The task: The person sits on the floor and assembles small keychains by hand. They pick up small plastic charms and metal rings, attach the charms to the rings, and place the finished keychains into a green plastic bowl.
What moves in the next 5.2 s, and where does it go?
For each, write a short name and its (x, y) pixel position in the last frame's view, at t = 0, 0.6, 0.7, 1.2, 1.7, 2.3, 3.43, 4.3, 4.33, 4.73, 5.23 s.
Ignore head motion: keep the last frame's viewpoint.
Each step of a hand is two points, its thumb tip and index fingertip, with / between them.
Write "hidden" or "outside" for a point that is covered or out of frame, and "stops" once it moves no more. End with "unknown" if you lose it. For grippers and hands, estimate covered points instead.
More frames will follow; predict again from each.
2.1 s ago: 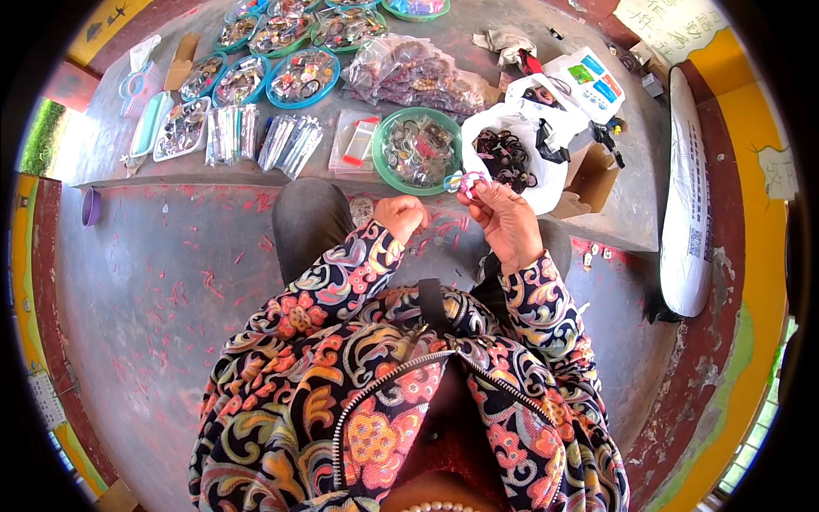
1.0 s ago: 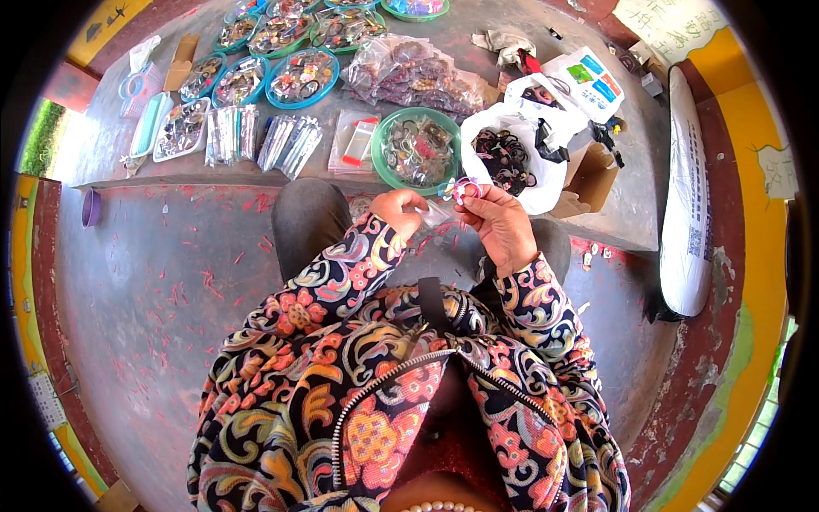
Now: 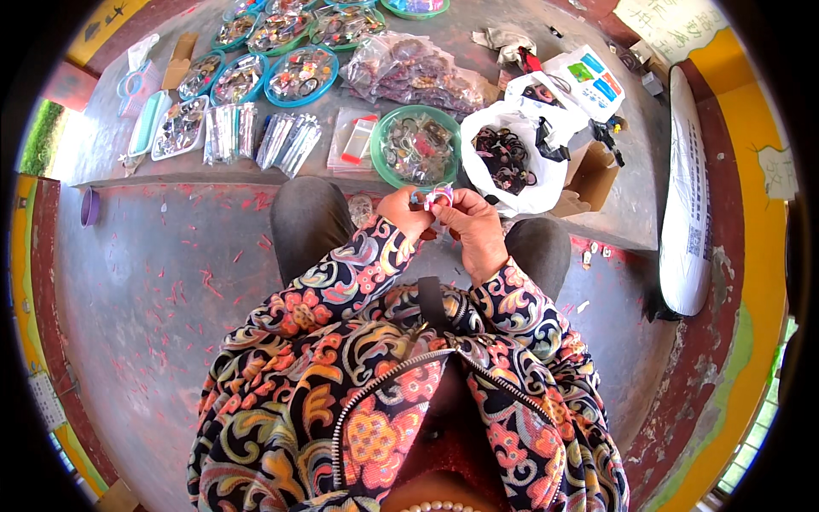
bunch of pink and multicolored rings with charms: (436, 198) (436, 207) (436, 205) (452, 206) (470, 219) (511, 204) (438, 239) hidden hidden hidden hidden
small clear plastic bag: (435, 225) (432, 218) (431, 216) (428, 210) (439, 220) (443, 219) (443, 208) (439, 215) (439, 215) (438, 218) hidden
left hand: (436, 208)/(435, 203) (433, 214)/(425, 203) (432, 213)/(424, 203) (413, 204)/(411, 197) (423, 221)/(420, 214) (428, 215)/(430, 209) (429, 206)/(429, 209) (430, 219)/(422, 219) (429, 216)/(423, 215) (431, 211)/(424, 208) (428, 226)/(425, 221)
right hand: (440, 209)/(443, 204) (443, 212)/(448, 200) (443, 211)/(449, 192) (463, 211)/(456, 198) (491, 199)/(482, 194) (523, 187)/(510, 186) (447, 244)/(443, 233) (453, 237)/(446, 228) stops

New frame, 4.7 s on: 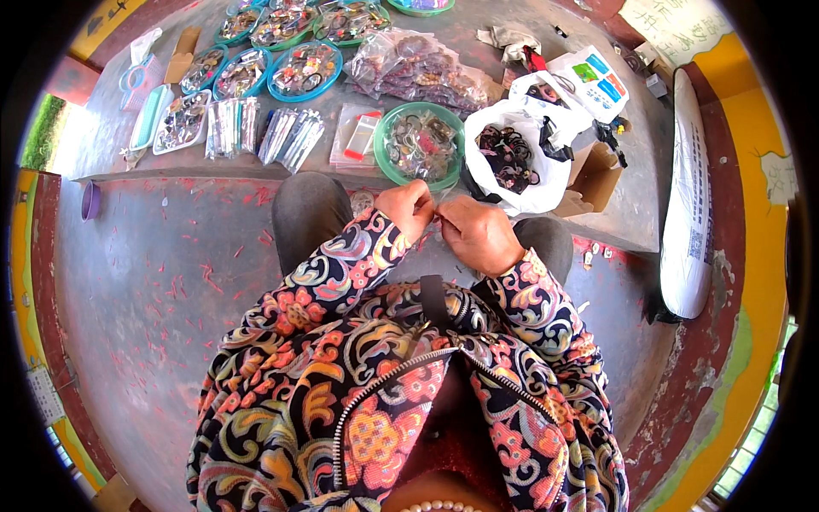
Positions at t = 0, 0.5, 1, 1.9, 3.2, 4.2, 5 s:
left hand: (431, 206)/(424, 203) (428, 221)/(425, 216) (429, 207)/(421, 205) (425, 203)/(429, 203) (439, 216)/(439, 216) (439, 227)/(441, 226) (442, 229)/(440, 231)
right hand: (450, 224)/(446, 215) (451, 229)/(445, 221) (442, 239)/(441, 235) (457, 209)/(455, 202) (451, 220)/(452, 217) stops

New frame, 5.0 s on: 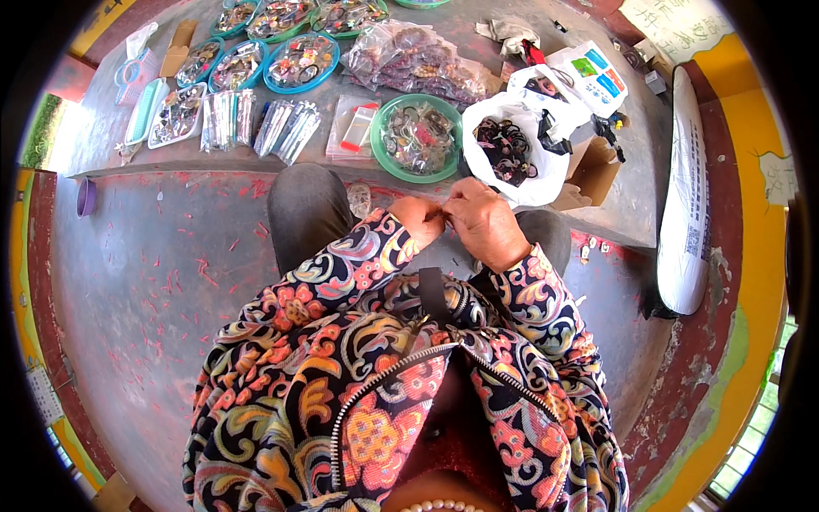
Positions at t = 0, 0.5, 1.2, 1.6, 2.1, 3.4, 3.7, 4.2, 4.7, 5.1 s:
left hand: (445, 218)/(443, 220) (443, 221)/(441, 218) (446, 222)/(451, 221) (443, 219)/(444, 215) (438, 216)/(447, 223) (431, 200)/(443, 204) (433, 205)/(443, 212) (438, 210)/(455, 211) (439, 215)/(457, 214) (441, 223)/(455, 220)
right hand: (459, 213)/(451, 208) (460, 214)/(448, 192) (458, 214)/(449, 196) (460, 211)/(454, 201) (460, 215)/(456, 209) (464, 226)/(458, 193) (464, 218)/(463, 201) (472, 218)/(469, 211) stops

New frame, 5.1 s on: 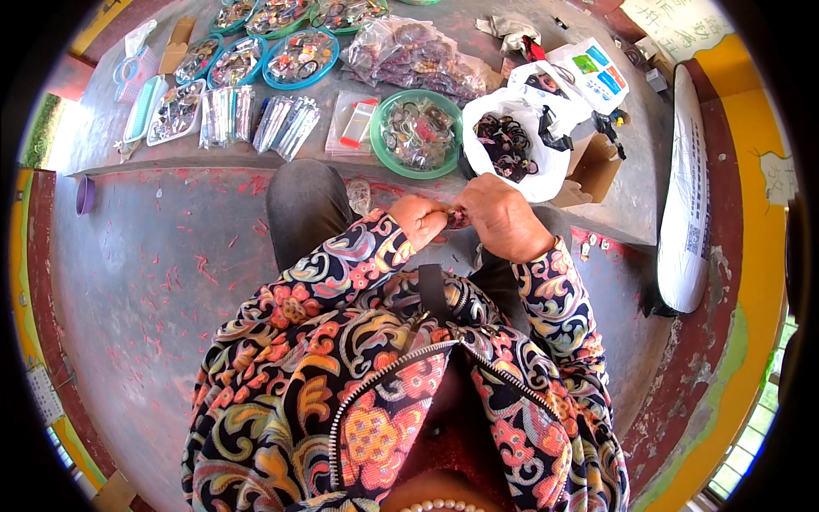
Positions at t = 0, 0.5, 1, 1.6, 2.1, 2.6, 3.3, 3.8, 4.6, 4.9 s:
bunch of pink and multicolored rings with charms: (457, 218) (454, 220) (449, 212) (442, 210) (447, 218) (443, 217) (447, 219) (436, 213) (448, 207) (448, 207)
small clear plastic bag: (456, 216) (454, 220) (448, 210) (442, 208) (447, 215) (443, 214) (447, 216) (436, 209) (447, 198) (447, 200)
left hand: (441, 216)/(456, 214) (446, 219)/(455, 220) (442, 203)/(455, 202) (432, 193)/(447, 195) (442, 203)/(457, 204) (438, 197)/(452, 199) (442, 205)/(458, 200) (430, 186)/(444, 190) (449, 208)/(448, 204) (443, 208)/(445, 206)
right hand: (475, 211)/(465, 203) (468, 214)/(462, 208) (469, 211)/(465, 198) (478, 208)/(462, 195) (475, 216)/(459, 207) (480, 216)/(457, 204) (479, 211)/(461, 204) (480, 207)/(463, 190) (462, 192)/(454, 198) (462, 197)/(456, 202)

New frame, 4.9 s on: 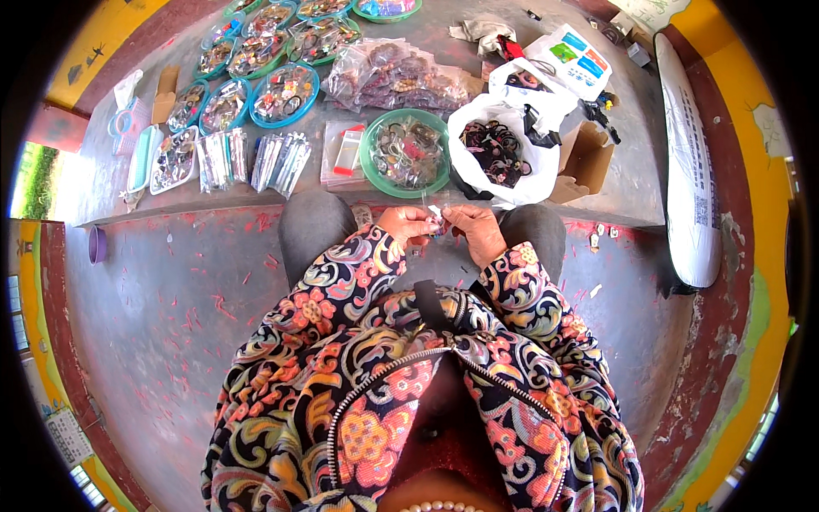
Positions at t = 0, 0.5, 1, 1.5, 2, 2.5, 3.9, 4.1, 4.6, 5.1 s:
bunch of pink and multicolored rings with charms: (436, 224) (436, 227) (434, 230) (437, 235) (431, 235) (431, 240) (427, 242) (423, 232) (429, 239) (424, 250)
small clear plastic bag: (435, 218) (434, 224) (434, 225) (437, 231) (430, 231) (431, 235) (427, 240) (424, 226) (429, 236) (424, 246)
left hand: (433, 225)/(435, 222) (430, 216)/(433, 213) (424, 210)/(427, 212) (430, 218)/(433, 219) (426, 213)/(427, 216) (426, 216)/(429, 219) (416, 214)/(422, 220) (414, 209)/(419, 210) (421, 226)/(423, 224) (414, 235)/(419, 234)
right hand: (448, 213)/(443, 218) (443, 213)/(439, 215) (444, 213)/(439, 216) (447, 212)/(443, 213) (443, 216)/(442, 217) (444, 219)/(439, 216) (441, 228)/(433, 223) (447, 210)/(438, 201) (441, 229)/(441, 226) (439, 230)/(435, 231)

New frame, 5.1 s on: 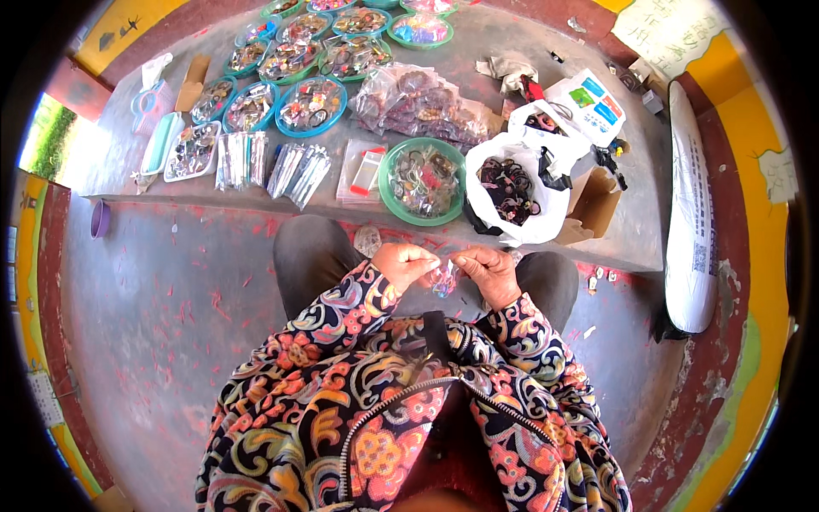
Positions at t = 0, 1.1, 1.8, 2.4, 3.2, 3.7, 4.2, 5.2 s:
stack of clear bags with red strip: (366, 173) (369, 169) (368, 172) (451, 252) (454, 269) stops
left hand: (434, 264)/(439, 263) (378, 179)/(373, 174) (366, 185)/(355, 182) (449, 264)/(453, 261) (457, 281)/(462, 266) (459, 282)/(462, 264) (457, 282)/(463, 269) (460, 283)/(462, 277)
right hand: (459, 261)/(455, 262) (468, 264)/(472, 272) (470, 268)/(474, 275) (493, 238)/(481, 249) (469, 259)/(472, 263) (471, 256)/(476, 261) (474, 261)/(477, 256) (492, 244)/(490, 246)

